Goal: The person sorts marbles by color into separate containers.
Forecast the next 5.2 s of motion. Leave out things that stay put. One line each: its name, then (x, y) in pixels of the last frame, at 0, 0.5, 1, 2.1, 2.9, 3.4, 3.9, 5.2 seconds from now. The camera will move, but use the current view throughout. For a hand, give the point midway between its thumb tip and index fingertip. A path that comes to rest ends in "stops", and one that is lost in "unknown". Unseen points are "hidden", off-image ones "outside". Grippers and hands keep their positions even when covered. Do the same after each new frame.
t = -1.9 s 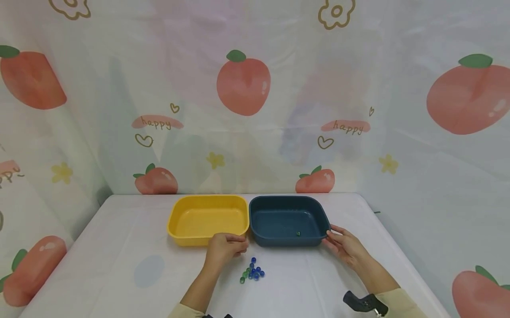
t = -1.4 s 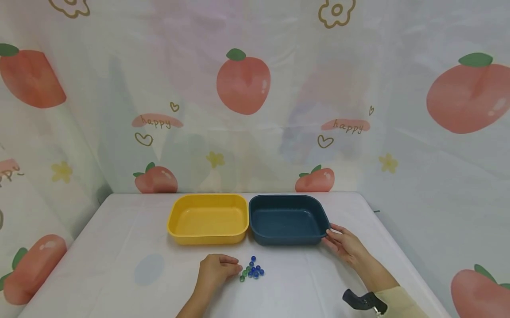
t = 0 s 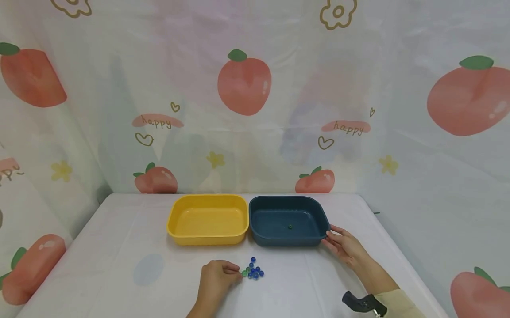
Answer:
green glass marble: (240, 276) (239, 269) (240, 260) (248, 234) (253, 228) (272, 231) (291, 234) hidden
left hand: (251, 274) (249, 268) (248, 259) (256, 232) (261, 224) (262, 225) (260, 231) (253, 269)

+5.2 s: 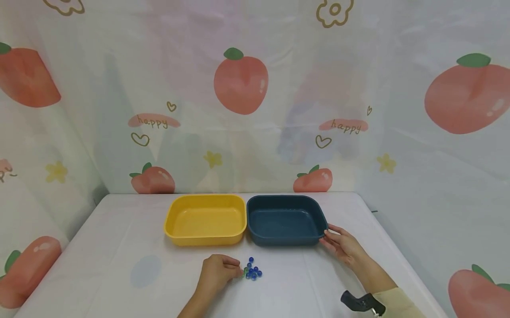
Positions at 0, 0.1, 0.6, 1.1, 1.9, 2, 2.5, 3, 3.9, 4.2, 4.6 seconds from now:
green glass marble: (243, 274) (243, 274) (243, 273) (240, 269) (238, 258) (238, 256) (242, 246) (246, 237) (251, 229) (252, 228) hidden
left hand: (251, 269) (252, 271) (253, 273) (249, 268) (247, 258) (247, 256) (252, 244) (255, 236) (258, 225) stops

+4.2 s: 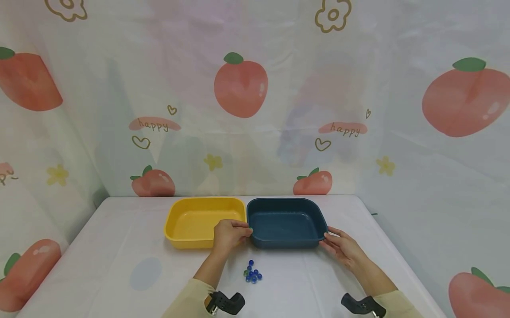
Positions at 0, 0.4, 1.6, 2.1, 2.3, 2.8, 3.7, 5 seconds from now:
green glass marble: (252, 231) hidden (307, 235) (307, 235) (307, 235) (307, 235) hidden hidden
green glass marble: (245, 272) (245, 272) (245, 272) (246, 271) (246, 272) (247, 270) (247, 257) (252, 234)
left hand: (259, 227) (259, 228) (253, 260) (256, 269) (257, 270) (256, 269) (257, 255) (260, 232)

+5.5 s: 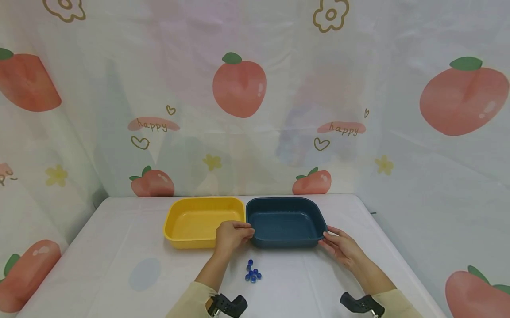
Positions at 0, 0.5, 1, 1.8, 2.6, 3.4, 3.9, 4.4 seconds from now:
green glass marble: (253, 231) (254, 231) (297, 236) (297, 236) hidden hidden hidden hidden
left hand: (261, 228) (262, 228) (257, 227) (225, 213) (182, 213) (171, 219) (175, 220) (175, 221)

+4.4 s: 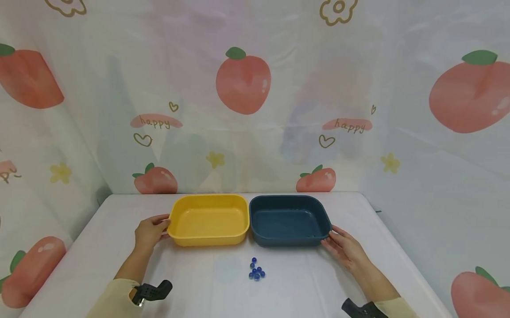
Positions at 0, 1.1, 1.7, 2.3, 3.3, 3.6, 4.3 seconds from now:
right hand: (338, 229) (303, 252) (289, 258) (276, 267) (270, 271) (271, 271) (275, 270)

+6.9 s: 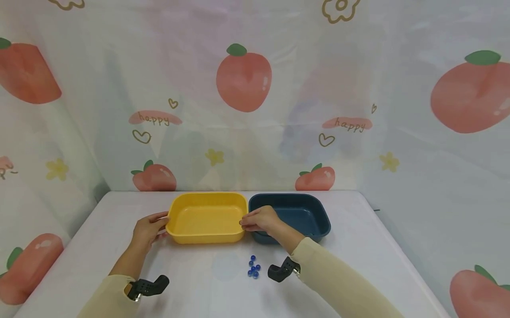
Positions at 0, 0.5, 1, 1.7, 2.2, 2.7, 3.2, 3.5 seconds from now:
blue glass marble: (241, 223) hidden hidden hidden (178, 229) stops
right hand: (251, 220) (250, 220) (252, 221) (272, 236) (272, 253) (268, 261) stops

